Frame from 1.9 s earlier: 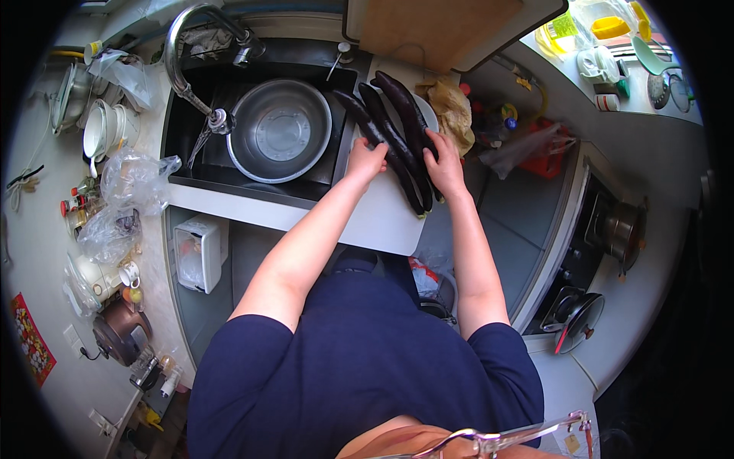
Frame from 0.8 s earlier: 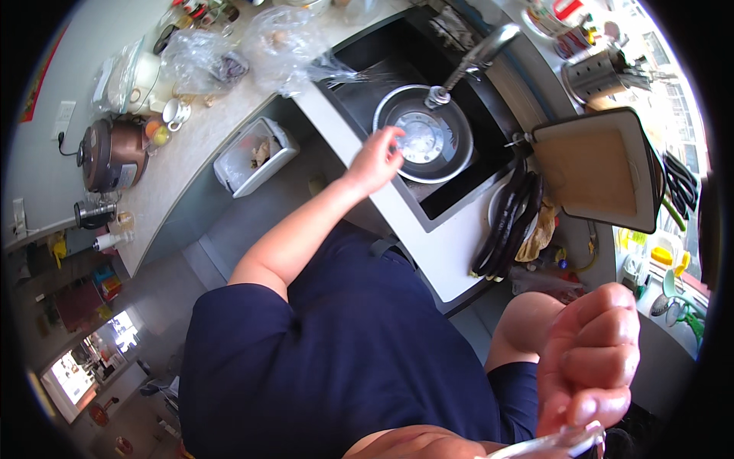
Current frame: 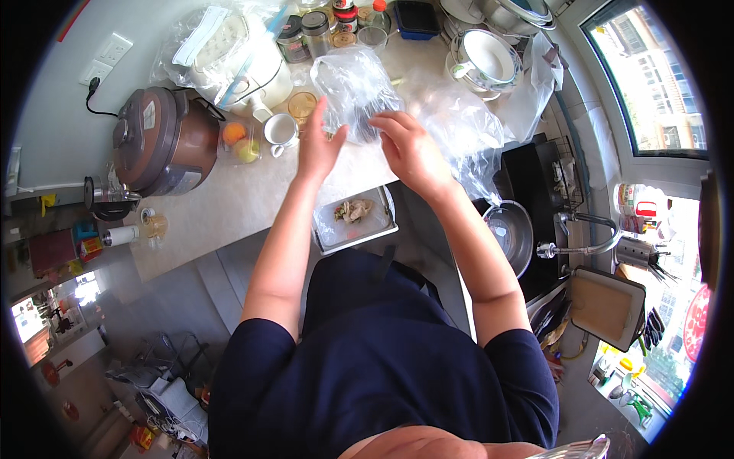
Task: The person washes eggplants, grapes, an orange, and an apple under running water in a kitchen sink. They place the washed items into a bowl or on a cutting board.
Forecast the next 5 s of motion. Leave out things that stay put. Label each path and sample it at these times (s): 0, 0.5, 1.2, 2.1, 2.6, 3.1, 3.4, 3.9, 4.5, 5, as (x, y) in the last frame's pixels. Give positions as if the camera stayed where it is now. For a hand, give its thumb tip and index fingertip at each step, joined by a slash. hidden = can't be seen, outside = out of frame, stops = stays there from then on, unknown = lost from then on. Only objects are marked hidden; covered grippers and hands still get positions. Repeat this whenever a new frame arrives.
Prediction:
bunch of purple grapes: (372, 117) (377, 131) (386, 124) (377, 145) (377, 136) (392, 95) (425, 96) (540, 204) (504, 257) (508, 243)
large clear plastic bag: (356, 92) (380, 119) (364, 134) (368, 134) (364, 120) (357, 140) (373, 131) stops
left hand: (347, 131)/(334, 108) (386, 163)/(393, 158) (373, 110)/(377, 93) (363, 125)/(361, 127) (352, 128)/(364, 120) (360, 80)/(358, 83) (381, 78)/(383, 91) (507, 195)/(501, 207) (497, 248)/(493, 252) (494, 222)/(493, 211)
right hand: (385, 141)/(373, 126) (390, 177)/(399, 169) (425, 168)/(421, 162) (410, 147)/(418, 136) (404, 119)/(393, 130) (369, 167)/(372, 150) (362, 174)/(361, 163) (483, 260)/(481, 252) (504, 303)/(503, 297) (500, 289)/(498, 284)

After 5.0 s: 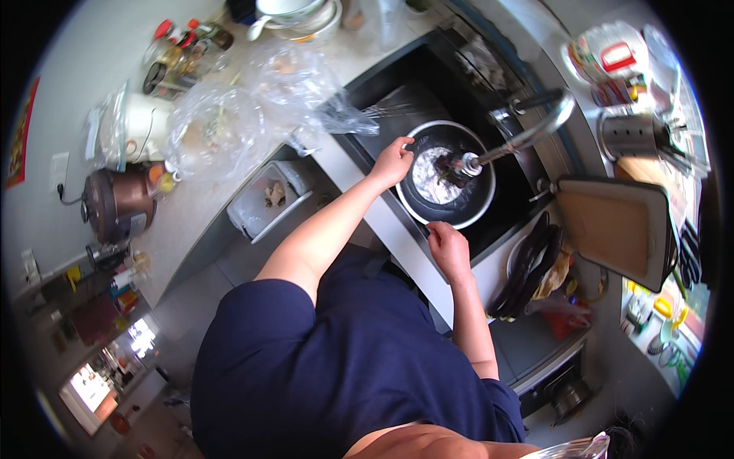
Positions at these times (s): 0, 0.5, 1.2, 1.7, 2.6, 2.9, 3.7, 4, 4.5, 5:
large clear plastic bag: (214, 132) (214, 132) (214, 132) (214, 132) (214, 132) (214, 132) (214, 132) (214, 132) (205, 145) (297, 179)
crumpled clear plastic bag: (300, 87) (300, 87) (293, 82) (260, 64) (240, 15) outside outside (226, 14) stops
left hand: (409, 153)/(408, 141) (268, 110)/(246, 81) (184, 156)/(174, 141) (279, 92)/(272, 53) (176, 155)/(153, 137) (173, 178)/(152, 162) (187, 177)/(169, 160) (187, 160)/(174, 145) (162, 148)/(167, 143) (286, 239)/(296, 214)
right hand: (434, 233)/(431, 228) (339, 129)/(336, 116) (326, 126)/(331, 107) (272, 85)/(274, 70) (247, 17)/outside outside (265, 7)/outside (241, 67)/(252, 46) (275, 129)/(291, 128) (314, 188)/(307, 187)

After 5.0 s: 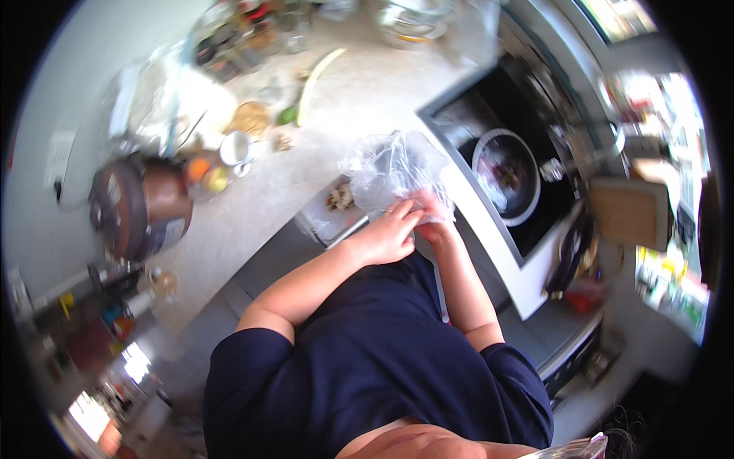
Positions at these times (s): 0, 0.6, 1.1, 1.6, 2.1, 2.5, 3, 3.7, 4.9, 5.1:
large clear plastic bag: (396, 178) (468, 253) (458, 335) (442, 393) (427, 406) hidden hidden hidden hidden hidden
stack of ceramic bowls: (413, 17) (413, 17) (413, 17) (413, 17) (413, 17) (413, 17) (413, 17) (413, 17) (406, 1) (410, 7)
left hand: (409, 238)/(422, 211) (438, 291)/(477, 273) (456, 332)/(466, 330) (431, 392)/(434, 392) (461, 321)/(469, 314) (306, 241)/(307, 228) (320, 239)/(319, 224) (327, 121)/(322, 111) (382, 10)/(393, 28) (392, 14)/(403, 30)
right hand: (420, 187)/(405, 187) (468, 275)/(461, 262) (457, 341)/(455, 335) (431, 401)/(447, 405) (422, 414)/(427, 413) (422, 401)/(422, 400) (424, 400)/(424, 401) (439, 383)/(440, 384) (438, 46)/(442, 44) (426, 45)/(434, 45)

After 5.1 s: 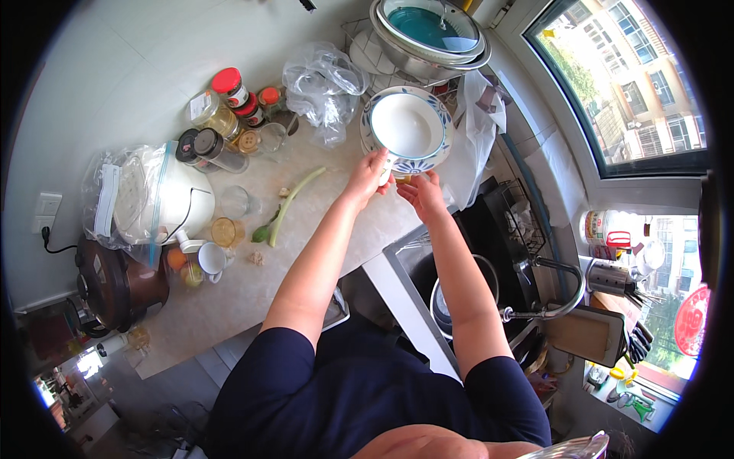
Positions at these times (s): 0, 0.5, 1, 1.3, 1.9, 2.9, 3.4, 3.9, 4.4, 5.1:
stack of ceramic bowls: (406, 130) (404, 129) (399, 144) (396, 156) (393, 158) stops
clear plastic clamshell box: (186, 267) (186, 267) (186, 267) (186, 267) (186, 267) (184, 268) (193, 279) (208, 300) (230, 302) (364, 308)
orange fruit: (177, 258) (177, 258) (177, 258) (177, 258) (177, 258) (175, 260) (183, 273) (196, 297) (219, 309) (364, 331)
yellow-green apple: (192, 274) (192, 274) (192, 274) (192, 274) (192, 274) (191, 272) (199, 283) (216, 303) (243, 307) (393, 336)
left hand: (383, 147)/(391, 163) (384, 155)/(389, 165) (379, 169)/(384, 182) (383, 187)/(386, 200) (380, 183)/(384, 192) (203, 271)/(167, 257) (210, 284)/(178, 267) (182, 294)/(185, 285) (222, 325)/(205, 291) (359, 320)/(362, 296)
right hand: (413, 175)/(422, 169) (403, 173)/(416, 167) (398, 191)/(408, 182) (398, 203)/(408, 192) (459, 325)/(461, 328) outside (237, 312)/(238, 299) (235, 296)/(236, 285) (254, 292)/(252, 287) (413, 330)/(408, 319)

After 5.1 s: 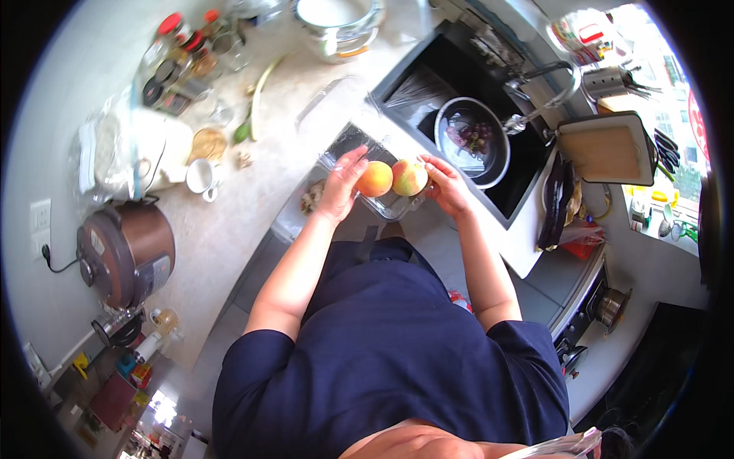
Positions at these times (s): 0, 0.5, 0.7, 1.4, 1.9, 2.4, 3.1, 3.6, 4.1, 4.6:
clear plastic clamshell box: (365, 155) (447, 126) (452, 121) (462, 100) (460, 97) (445, 96) (464, 115) (470, 134) (471, 124) (453, 135)
orange fruit: (374, 179) (460, 143) (467, 137) (486, 130) (486, 127) (491, 133) (513, 159) (521, 168) (501, 146) (505, 151)
yellow-green apple: (408, 178) (482, 146) (486, 140) (475, 136) (466, 134) (482, 154) (505, 180) (515, 189) (501, 170) (506, 175)
left hand: (362, 162)/(358, 145) (453, 128)/(449, 125) (458, 124)/(453, 122) (478, 123)/(475, 128) (466, 115)/(463, 118) (452, 105)/(446, 107) (466, 132)/(463, 123) (468, 150)/(464, 144) (471, 139)/(470, 138) (449, 131)/(448, 141)
right hand: (427, 165)/(418, 158) (498, 138)/(495, 133) (512, 104)/(516, 96) (476, 141)/(481, 130) (484, 128)/(477, 129) (496, 141)/(480, 133) (520, 168)/(500, 157) (527, 174)/(508, 169) (505, 149)/(485, 149) (511, 150)/(492, 155)

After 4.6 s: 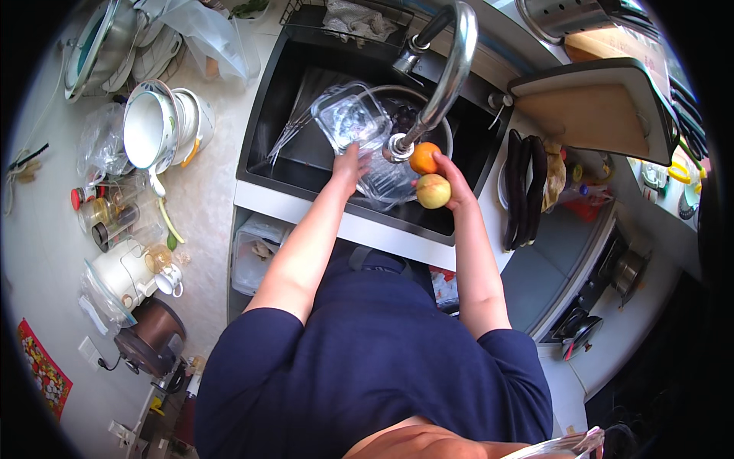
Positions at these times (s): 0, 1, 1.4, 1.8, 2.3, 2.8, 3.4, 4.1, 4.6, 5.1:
clear plastic clamshell box: (367, 143) (409, 187) (391, 141) (363, 139) (394, 170) (384, 169) (318, 124) (263, 142) (205, 221) (191, 222)
orange fruit: (425, 158) (449, 146) (439, 149) (425, 151) (456, 150) (422, 153) (382, 119) (394, 123) (402, 123) (396, 125)
yellow-green apple: (432, 190) (450, 179) (440, 179) (425, 179) (457, 180) (427, 180) (372, 145) (389, 141) (400, 138) (383, 150)
left hand: (360, 142)/(367, 148) (391, 146)/(395, 158) (377, 139)/(356, 124) (352, 136)/(345, 132) (371, 142)/(372, 149) (374, 149)/(364, 155) (320, 142)/(310, 138) (267, 155)/(256, 150) (198, 252)/(209, 242) (364, 144)/(361, 139)
right hand: (438, 149)/(420, 155) (471, 143)/(438, 138) (460, 145)/(430, 141) (445, 146)/(416, 146) (477, 146)/(448, 142) (436, 141)/(412, 151) (398, 115)/(375, 118) (403, 117)/(389, 118) (414, 114)/(397, 112) (411, 120)/(399, 121)

